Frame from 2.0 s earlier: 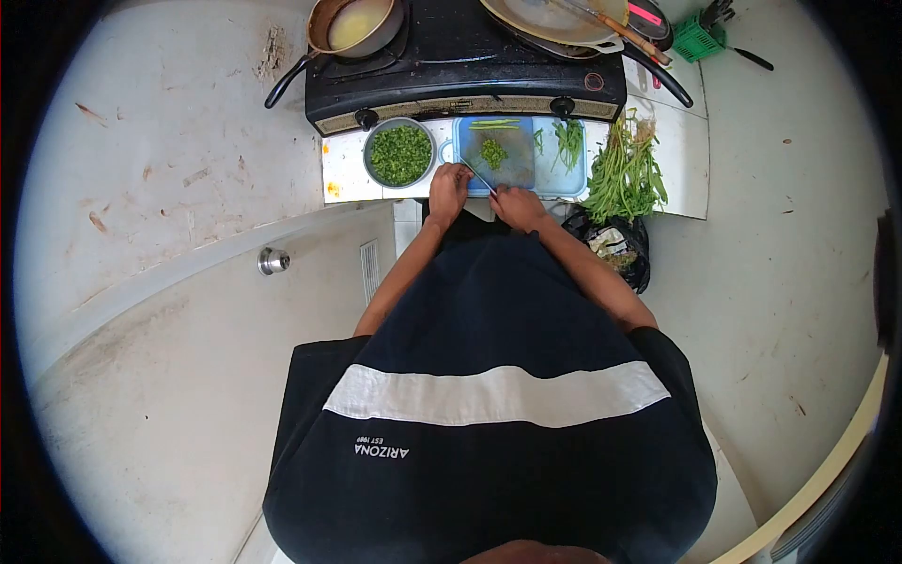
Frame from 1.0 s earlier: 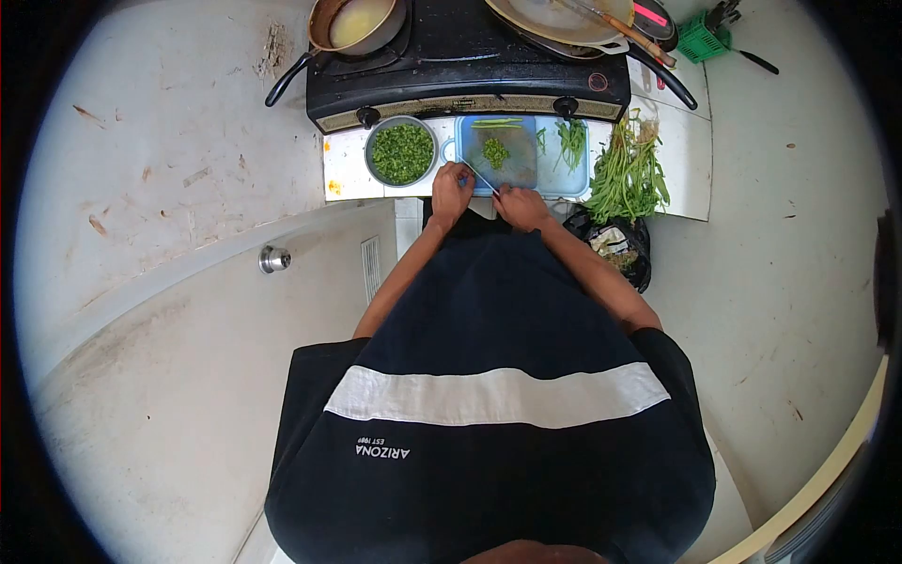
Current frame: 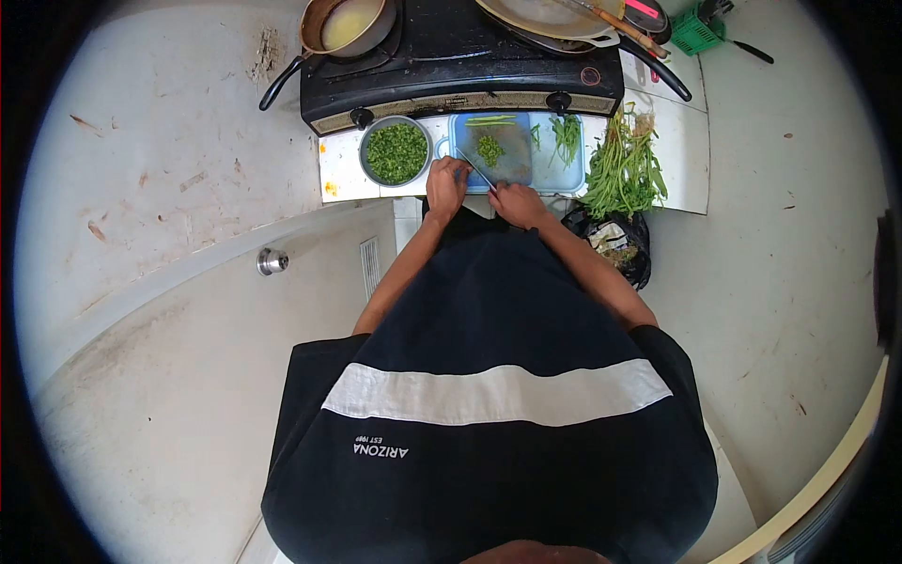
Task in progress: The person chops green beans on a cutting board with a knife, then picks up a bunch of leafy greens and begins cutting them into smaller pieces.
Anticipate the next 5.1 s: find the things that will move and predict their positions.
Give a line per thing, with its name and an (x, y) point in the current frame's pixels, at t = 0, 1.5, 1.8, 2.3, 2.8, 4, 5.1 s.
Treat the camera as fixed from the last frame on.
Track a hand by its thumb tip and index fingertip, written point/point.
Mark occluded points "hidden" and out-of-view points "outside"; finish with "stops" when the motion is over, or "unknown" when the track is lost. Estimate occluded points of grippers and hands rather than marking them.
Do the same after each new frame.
left hand: (466, 166)/(468, 163) (467, 168)/(466, 166) (467, 168)/(466, 165) (467, 168)/(466, 166) (467, 169)/(466, 166) (465, 168)/(459, 152) (473, 164)/(485, 140)

